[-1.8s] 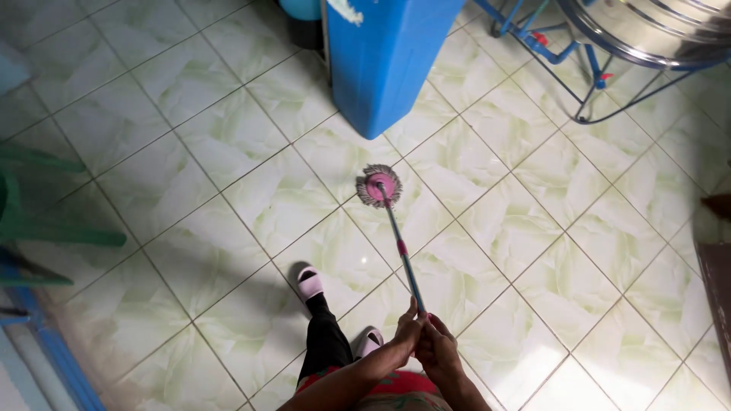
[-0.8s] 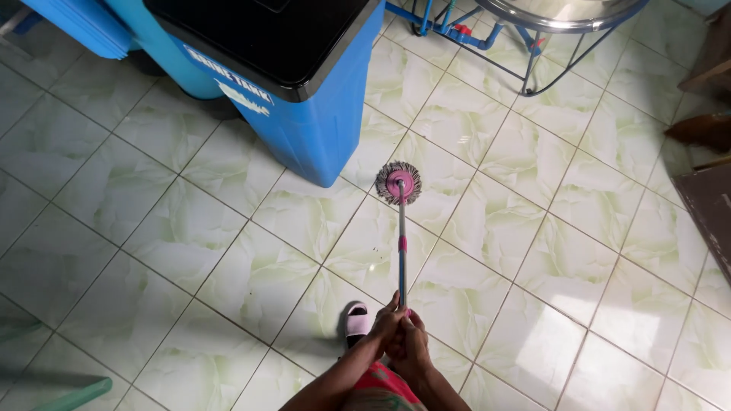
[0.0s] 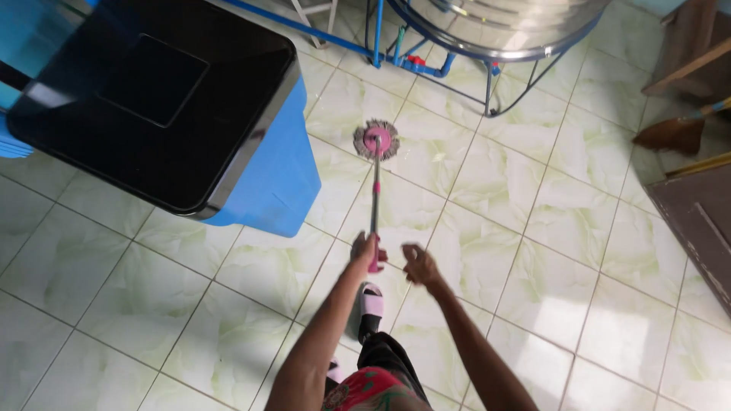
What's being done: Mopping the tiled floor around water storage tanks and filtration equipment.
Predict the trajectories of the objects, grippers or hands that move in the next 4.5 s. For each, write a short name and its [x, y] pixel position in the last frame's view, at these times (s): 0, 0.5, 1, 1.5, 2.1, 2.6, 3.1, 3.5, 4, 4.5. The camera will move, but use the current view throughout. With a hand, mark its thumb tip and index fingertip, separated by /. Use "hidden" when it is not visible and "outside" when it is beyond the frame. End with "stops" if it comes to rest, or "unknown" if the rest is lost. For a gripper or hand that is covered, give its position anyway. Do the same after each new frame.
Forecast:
pink spin mop with metal handle: [377, 188] [367, 250] [342, 349] [408, 288] [462, 256] [494, 160] [501, 181] [516, 129] [521, 176] [555, 176]
left hand: [373, 231]/[371, 235] [356, 315]/[358, 316] [312, 409]/[321, 406] [388, 337]/[392, 323] [465, 309]/[452, 307] [483, 208]/[474, 205] [486, 253]/[486, 244] [498, 182]/[489, 177] [506, 231]/[492, 217] [533, 229]/[522, 217]
right hand: [405, 249]/[401, 248] [354, 306]/[350, 312] [315, 393]/[301, 406] [392, 356]/[387, 345] [470, 329]/[471, 323] [495, 208]/[493, 204] [508, 236]/[505, 231] [512, 170]/[511, 170] [512, 229]/[512, 229] [549, 221]/[546, 221]

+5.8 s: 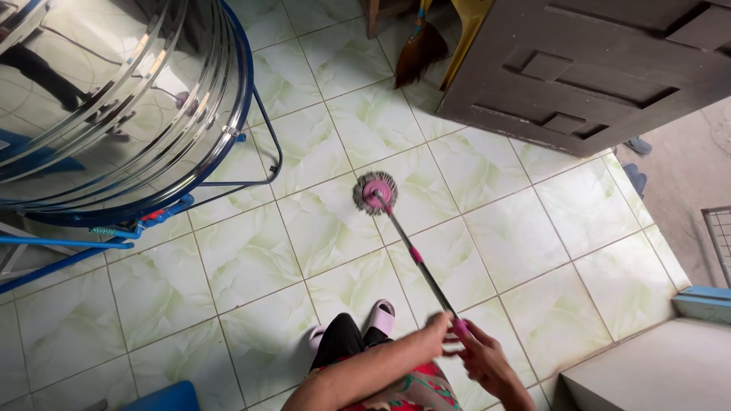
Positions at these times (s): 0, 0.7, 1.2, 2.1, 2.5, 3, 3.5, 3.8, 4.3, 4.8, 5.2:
pink spin mop with metal handle: [416, 256] [364, 136] [325, 92] [374, 158] [331, 93] [311, 40] outside outside outside outside outside
left hand: [449, 313]/[453, 322] [406, 177]/[413, 183] [363, 130]/[352, 130] [430, 186]/[425, 191] [373, 118]/[369, 124] [346, 64]/[342, 72] outside outside outside outside outside
right hand: [462, 328]/[455, 321] [408, 166]/[406, 165] [358, 123]/[352, 121] [425, 190]/[424, 191] [373, 131]/[375, 132] [347, 81]/[349, 81] [348, 10]/[348, 8] outside outside outside outside

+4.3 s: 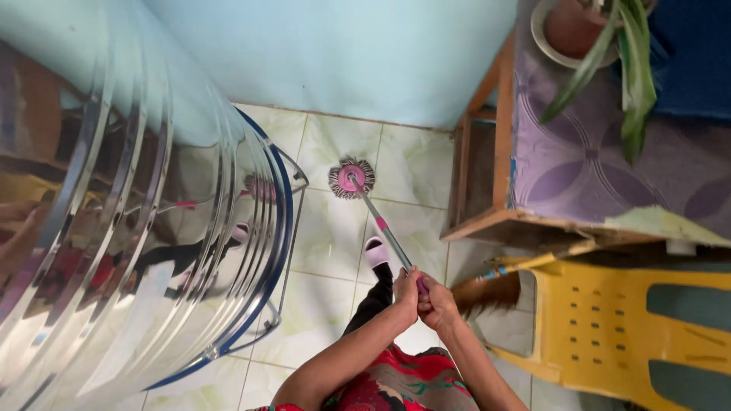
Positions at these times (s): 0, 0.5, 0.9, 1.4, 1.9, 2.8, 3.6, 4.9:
pink spin mop with metal handle: [382, 224] [375, 142] [362, 93] [297, 57] [215, 32] [228, 35] [270, 45] [262, 55]
left hand: [414, 269]/[414, 270] [420, 176]/[429, 178] [405, 100]/[415, 100] [350, 75]/[351, 78] [259, 36]/[264, 48] [266, 18]/[272, 30] [323, 22]/[316, 32] [315, 36]/[312, 52]
right hand: [425, 278]/[416, 274] [427, 166]/[421, 170] [416, 99]/[409, 104] [346, 50]/[342, 56] [260, 41]/[258, 42] [278, 37]/[275, 39] [332, 38]/[328, 48] [321, 38]/[315, 42]

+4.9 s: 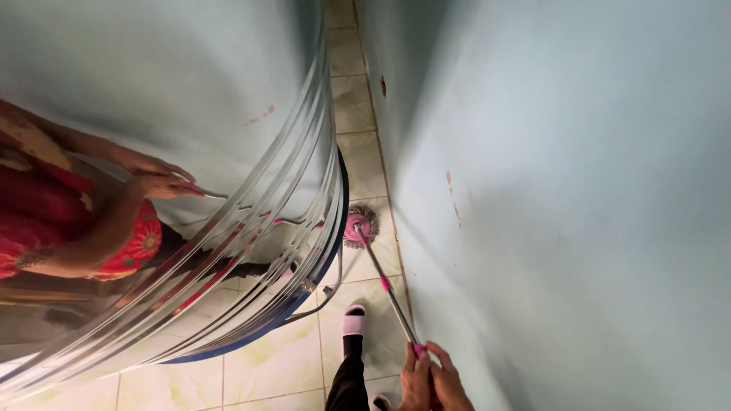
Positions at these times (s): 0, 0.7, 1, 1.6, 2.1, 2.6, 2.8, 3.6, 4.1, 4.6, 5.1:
pink spin mop with metal handle: [386, 283] [371, 214] [397, 301] [393, 278] [395, 314] [362, 333] [331, 385] [324, 391] outside outside outside
left hand: [424, 353]/[414, 341] [392, 257]/[393, 261] [415, 387]/[409, 369] [414, 342]/[408, 327] [415, 380]/[413, 368] [366, 403]/[370, 398] outside outside outside outside outside
right hand: [427, 358]/[425, 344] [394, 265]/[395, 253] [425, 387]/[421, 375] [418, 340]/[413, 329] [421, 384]/[414, 374] [394, 409]/outside outside outside outside outside outside

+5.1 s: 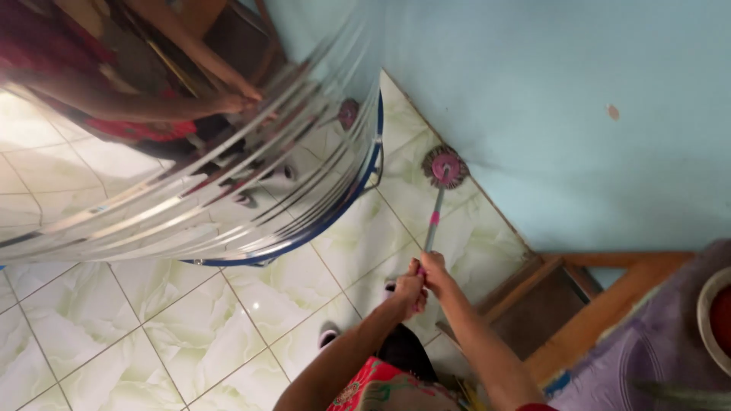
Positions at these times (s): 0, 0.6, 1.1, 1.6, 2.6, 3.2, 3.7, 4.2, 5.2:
pink spin mop with metal handle: [435, 218] [415, 319] [446, 284] [327, 327] [399, 330] [391, 292] [412, 359] [474, 324] [441, 208]
left hand: [418, 266]/[426, 281] [371, 374]/[376, 361] [405, 319]/[413, 320] outside/[285, 400] outside [416, 373]/[395, 355] [437, 410]/[430, 404] [502, 369]/[501, 378] [490, 260]/[483, 264]
right hand: [421, 261]/[418, 264] [382, 350]/[381, 347] [417, 307]/[415, 308] [304, 374]/[308, 376] outside [424, 388]/[419, 390] unknown

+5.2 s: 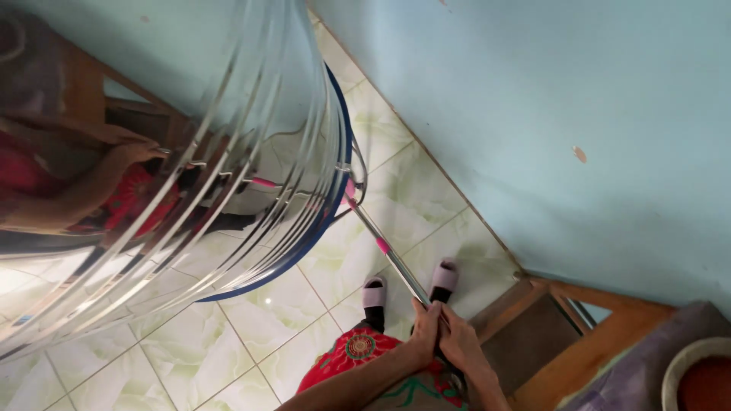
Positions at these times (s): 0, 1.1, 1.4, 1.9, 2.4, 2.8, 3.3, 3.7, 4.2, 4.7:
pink spin mop with metal handle: [384, 245] [387, 177] [379, 171] [386, 190] [375, 192] [424, 199] [481, 181] [476, 161] [410, 90] [388, 72]
left hand: [434, 300]/[429, 301] [436, 214]/[415, 213] [428, 202]/[409, 205] [449, 200]/[427, 210] [419, 200]/[417, 206] [473, 197]/[471, 196] [535, 191]/[525, 189] [533, 188]/[521, 186] [443, 127]/[453, 127] [427, 115]/[438, 122]
right hand: [439, 315]/[435, 299] [441, 223]/[436, 211] [441, 210]/[431, 197] [462, 199]/[453, 195] [443, 211]/[435, 204] [530, 210]/[517, 197] [646, 234]/[624, 207] [575, 215]/[567, 197] [449, 124]/[449, 127] [429, 106]/[429, 111]

